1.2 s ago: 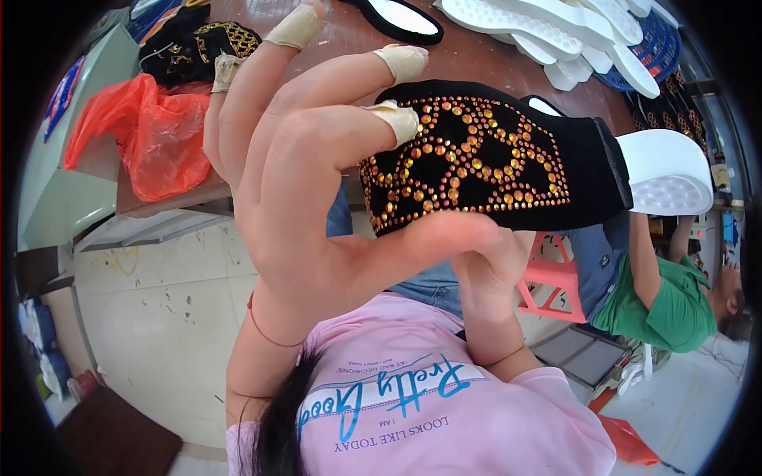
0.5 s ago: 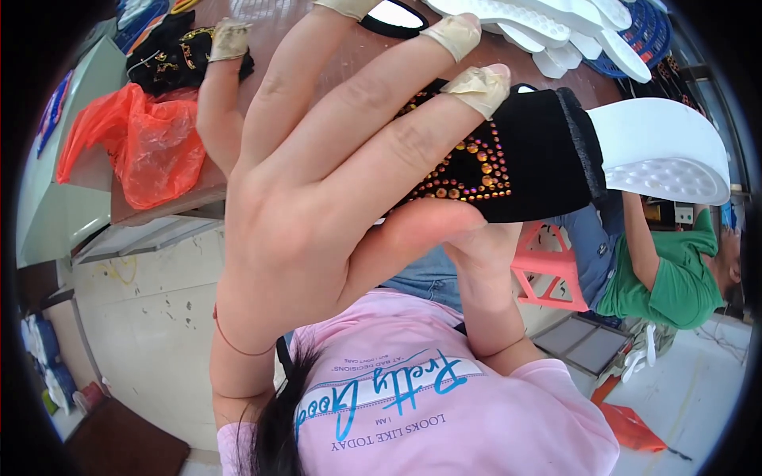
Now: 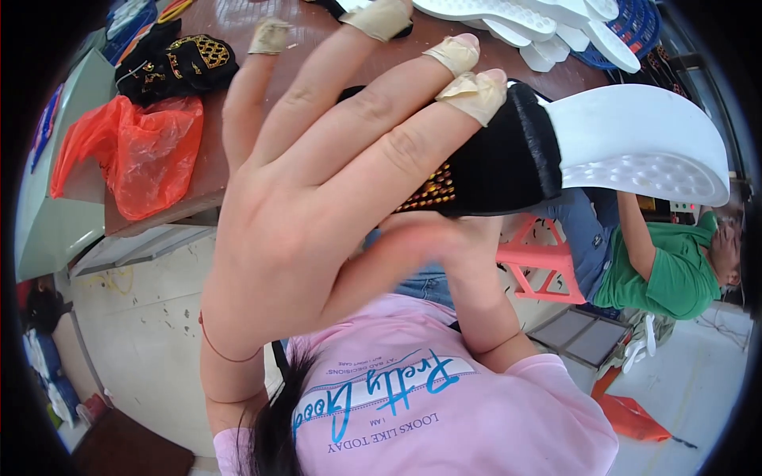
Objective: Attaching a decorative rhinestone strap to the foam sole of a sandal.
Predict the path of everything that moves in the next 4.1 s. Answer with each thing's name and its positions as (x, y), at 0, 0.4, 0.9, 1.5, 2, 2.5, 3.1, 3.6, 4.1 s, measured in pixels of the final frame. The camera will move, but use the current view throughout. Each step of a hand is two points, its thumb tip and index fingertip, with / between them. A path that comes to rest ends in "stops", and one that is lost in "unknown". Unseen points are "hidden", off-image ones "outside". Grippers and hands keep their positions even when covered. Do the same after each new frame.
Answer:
black rhinestone strap: (470, 167) (474, 161) (469, 130) (467, 111) (458, 153) (475, 162) (487, 195) (492, 205) (477, 207)
white foam sandal sole: (619, 143) (609, 147) (590, 133) (600, 116) (592, 126) (628, 123) (655, 182) (644, 184) (626, 171)
left hand: (472, 190)/(452, 115) (505, 198)/(500, 92) (465, 156)/(460, 69) (487, 138)/(476, 43) (522, 177)/(489, 36) (482, 217)/(466, 112) (491, 280)/(481, 158) (491, 257)/(489, 183) (475, 265)/(480, 174)
right hand: (378, 237)/(424, 127) (379, 248)/(427, 150) (379, 216)/(407, 164) (381, 201)/(418, 134) (403, 215)/(423, 126) (430, 232)/(452, 134) (466, 229)/(480, 154) (478, 233)/(496, 161) (475, 226)/(475, 170)

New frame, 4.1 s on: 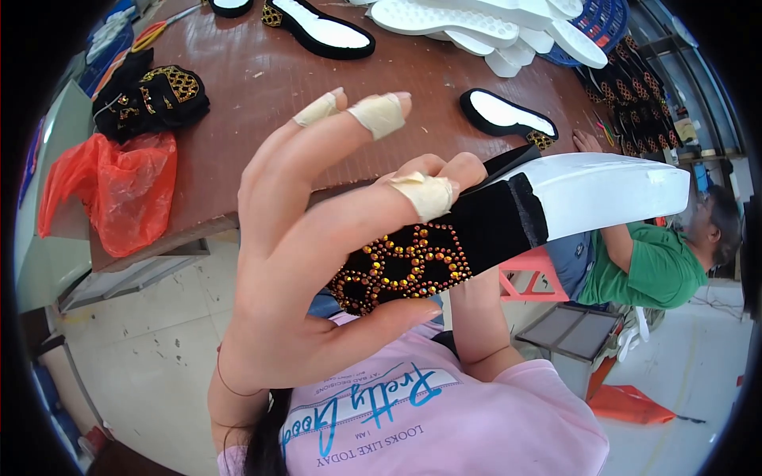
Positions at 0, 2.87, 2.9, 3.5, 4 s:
black rhinestone strap: (429, 248) (378, 181) (378, 183) (437, 276) (439, 287)
white foam sandal sole: (583, 194) (583, 247) (584, 245) (543, 176) (465, 180)
left hand: (430, 303)/(425, 219) (405, 240)/(302, 173) (407, 243)/(304, 174) (394, 289)/(370, 188) (410, 310)/(407, 269)
right hand: (428, 265)/(428, 207) (368, 244)/(399, 170) (367, 240)/(398, 170) (445, 292)/(413, 226) (457, 251)/(416, 220)

